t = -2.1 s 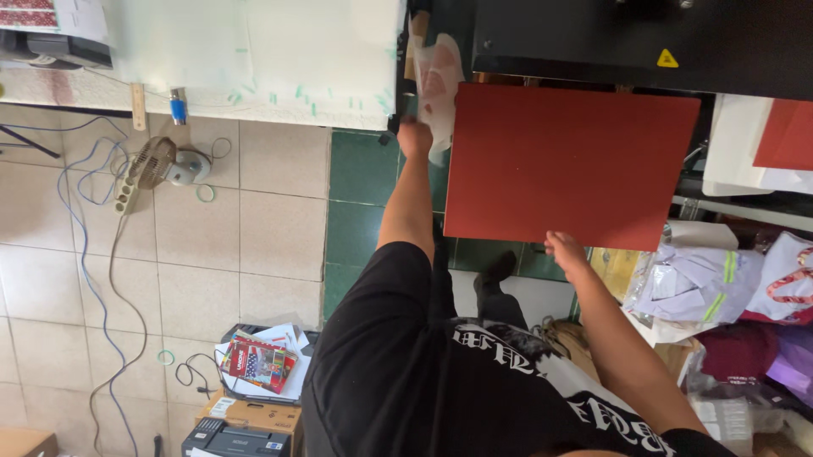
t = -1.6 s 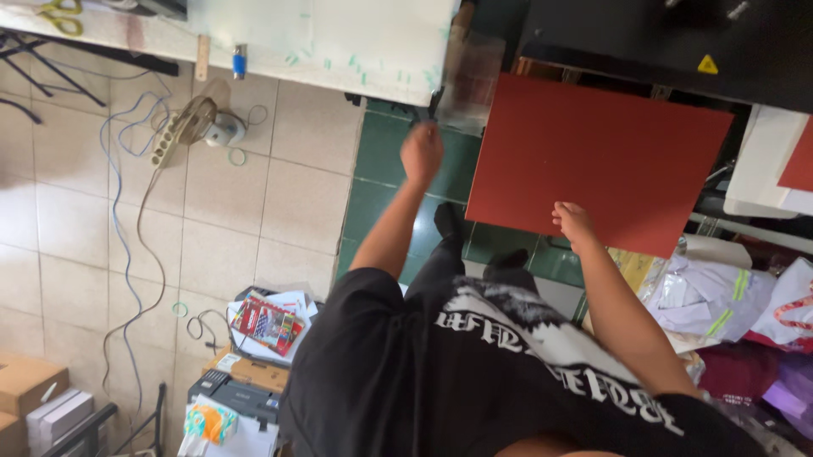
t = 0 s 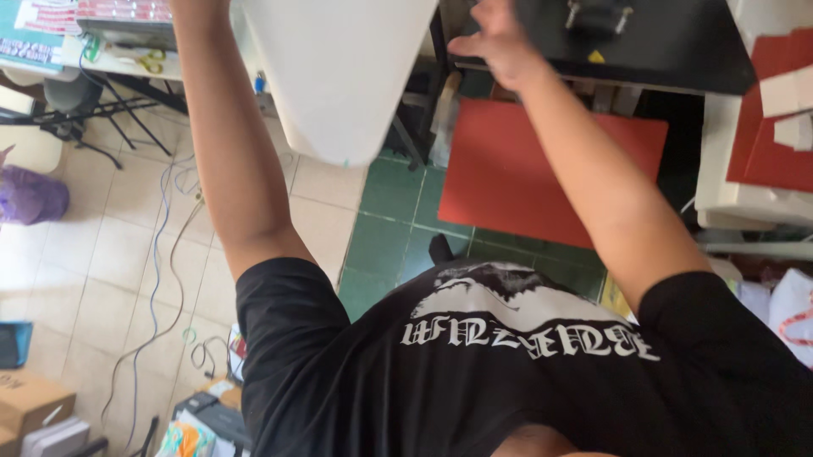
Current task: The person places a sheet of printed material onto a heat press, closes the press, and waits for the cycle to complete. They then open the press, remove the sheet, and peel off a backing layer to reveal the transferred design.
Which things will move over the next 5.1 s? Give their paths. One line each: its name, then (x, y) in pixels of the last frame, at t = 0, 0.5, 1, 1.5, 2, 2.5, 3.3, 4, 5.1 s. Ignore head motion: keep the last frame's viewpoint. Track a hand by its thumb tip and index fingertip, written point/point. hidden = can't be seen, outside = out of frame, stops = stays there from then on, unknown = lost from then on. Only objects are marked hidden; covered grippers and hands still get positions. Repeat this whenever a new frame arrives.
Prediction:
translucent protective sheet: (340, 70) (489, 209) (565, 220) (579, 209) (602, 176) (600, 169) (589, 160) stops
translucent protective sheet: (274, 62) (274, 62) (274, 62) (274, 62) (274, 62) (274, 62) (274, 62) (274, 62) (522, 109)
left hand: (339, 19)/(335, 23) (443, 143)/(444, 145) (493, 146)/(491, 146) (500, 173)/(496, 178) (553, 183)/(559, 160) (566, 203)/(562, 170) (371, 110)/(365, 110) (316, 52)/(312, 66) (454, 149)/(455, 141)
right hand: (456, 49)/outside (616, 228)/(552, 215) (682, 254)/(688, 216) (665, 221)/(667, 219) (662, 196)/(673, 183) (621, 205)/(640, 182) (542, 171)/(564, 153) (506, 153)/(527, 139) (644, 113)/(570, 104)

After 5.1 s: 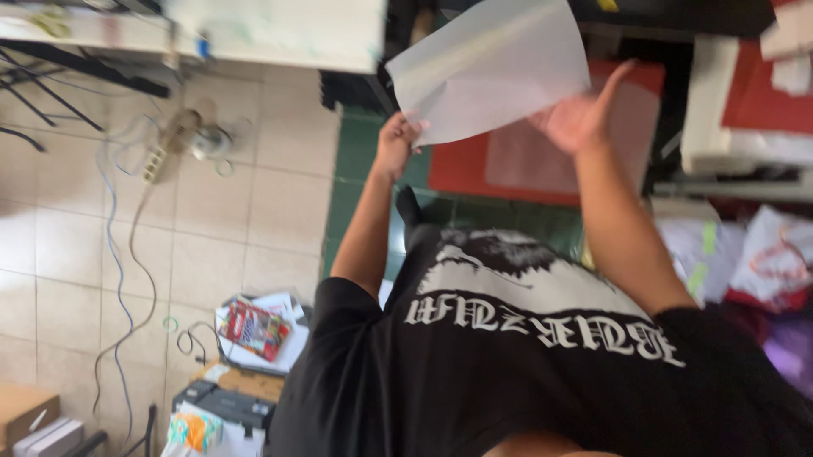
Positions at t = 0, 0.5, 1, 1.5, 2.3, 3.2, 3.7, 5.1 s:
translucent protective sheet: (493, 70) (577, 152) (527, 135) (474, 118) (473, 133) (464, 133) (463, 137) (414, 74)
left hand: (419, 124)/(419, 114) (491, 158)/(494, 156) (476, 158)/(474, 165) (439, 159)/(438, 157) (447, 168)/(456, 146) (458, 138)/(434, 115) (459, 141)/(433, 112) (213, 136)/(205, 129)
right hand: (634, 77)/(549, 66) (659, 145)/(662, 126) (645, 152)/(609, 150) (497, 164)/(494, 157) (488, 174)/(484, 150) (486, 184)/(482, 156) (483, 171)/(495, 140) (280, 83)/(278, 72)

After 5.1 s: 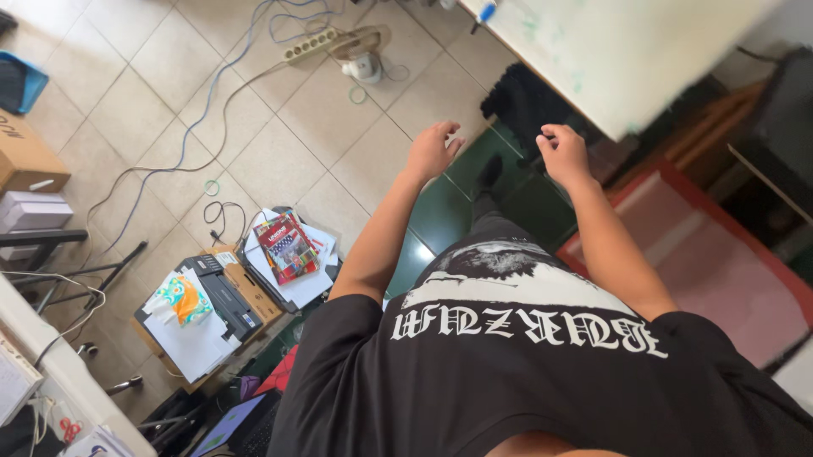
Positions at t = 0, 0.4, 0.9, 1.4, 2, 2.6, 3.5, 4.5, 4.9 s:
left hand: (460, 140)/(457, 129) (431, 31)/(426, 21) outside outside outside outside outside outside outside
right hand: (540, 139)/(544, 129) (486, 15)/(493, 2) outside outside outside outside outside outside outside

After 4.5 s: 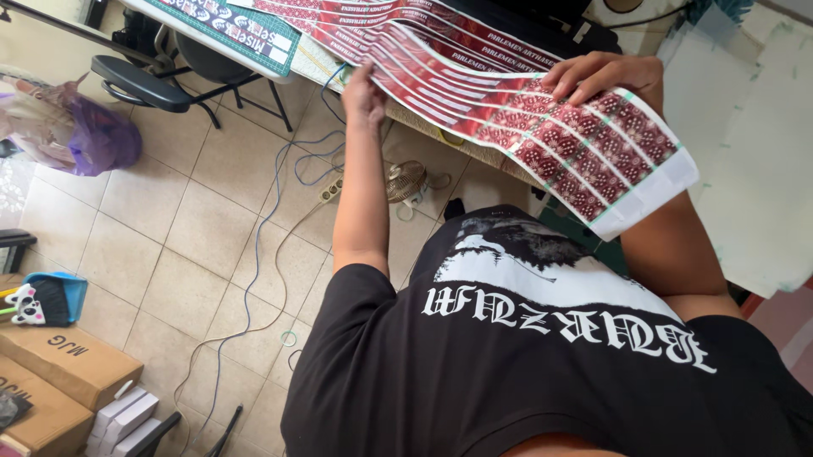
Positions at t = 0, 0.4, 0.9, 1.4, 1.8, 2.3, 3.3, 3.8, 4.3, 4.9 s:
wide paper strip with red lanyards: (438, 89) (495, 45) (679, 204) (792, 408) (771, 426) (807, 437) outside outside outside outside
left hand: (369, 59)/(373, 60) (338, 5)/outside (601, 169)/(611, 163) (715, 370)/(709, 365) (713, 376)/(697, 360) (720, 367)/(702, 354) outside outside (781, 403)/(758, 398) (795, 382)/(784, 380)
right hand: (595, 131)/(578, 103) (789, 90)/(770, 40) outside outside outside outside outside outside outside outside

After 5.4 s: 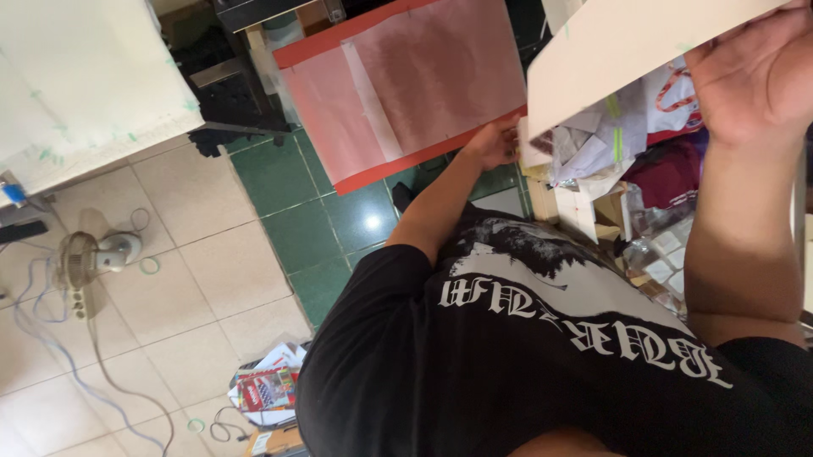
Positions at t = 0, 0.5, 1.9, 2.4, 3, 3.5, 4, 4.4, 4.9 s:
wide paper strip with red lanyards: (622, 44) (481, 56) (409, 42) (400, 39) (400, 41) (401, 40) (399, 37) (396, 21) (393, 14)
red heat press tray: (404, 89) (404, 89) (404, 89) (404, 89) (404, 89) (404, 89) (404, 89) (403, 48) (399, 37)
left hand: (519, 115)/(529, 121) (346, 99)/(346, 102) (281, 70)/(279, 75) (325, 75)/(308, 65) (337, 86)/(308, 74) (338, 88)/(311, 76) (346, 92)/(318, 87) (424, 136)/(426, 143) (425, 132)/(430, 130)
right hand: (783, 31)/(765, 26) (601, 14)/outside (506, 27)/(523, 17) (464, 41)/(472, 11) (462, 42)/(477, 8) (461, 44)/(477, 6) (466, 33)/outside (462, 12)/outside (462, 10)/outside

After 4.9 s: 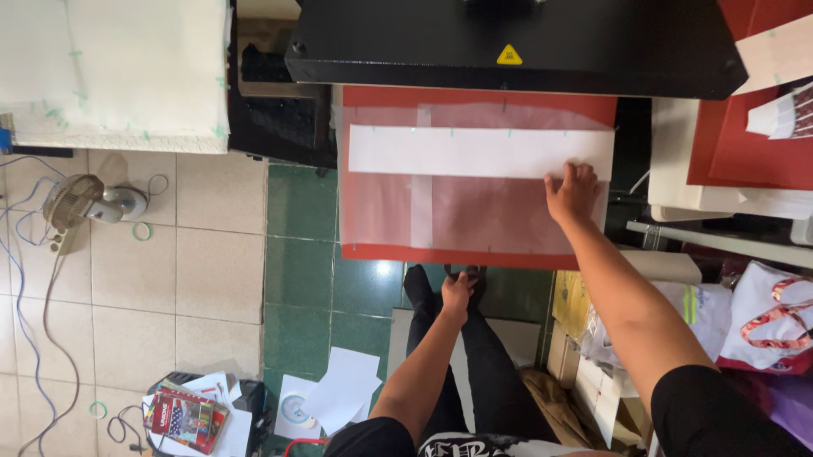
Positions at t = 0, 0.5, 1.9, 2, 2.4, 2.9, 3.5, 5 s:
wide paper strip with red lanyards: (479, 152) (484, 147) hidden hidden hidden (473, 94) hidden hidden
red heat press tray: (475, 180) (478, 179) (466, 128) (473, 119) stops
left hand: (464, 269)/(469, 268) (467, 268)/(472, 268) (464, 206)/(471, 212) (476, 213)/(473, 216) (371, 66)/(363, 70) (353, 85)/(348, 93) (404, 102)/(383, 93) (394, 109)/(372, 105)
right hand: (547, 178)/(566, 163) (544, 181)/(561, 164) (533, 126)/(553, 98) (534, 114)/(552, 89) (541, 113)/(566, 85) (589, 103)/(616, 81) (569, 122)/(590, 97) (549, 132)/(558, 113)

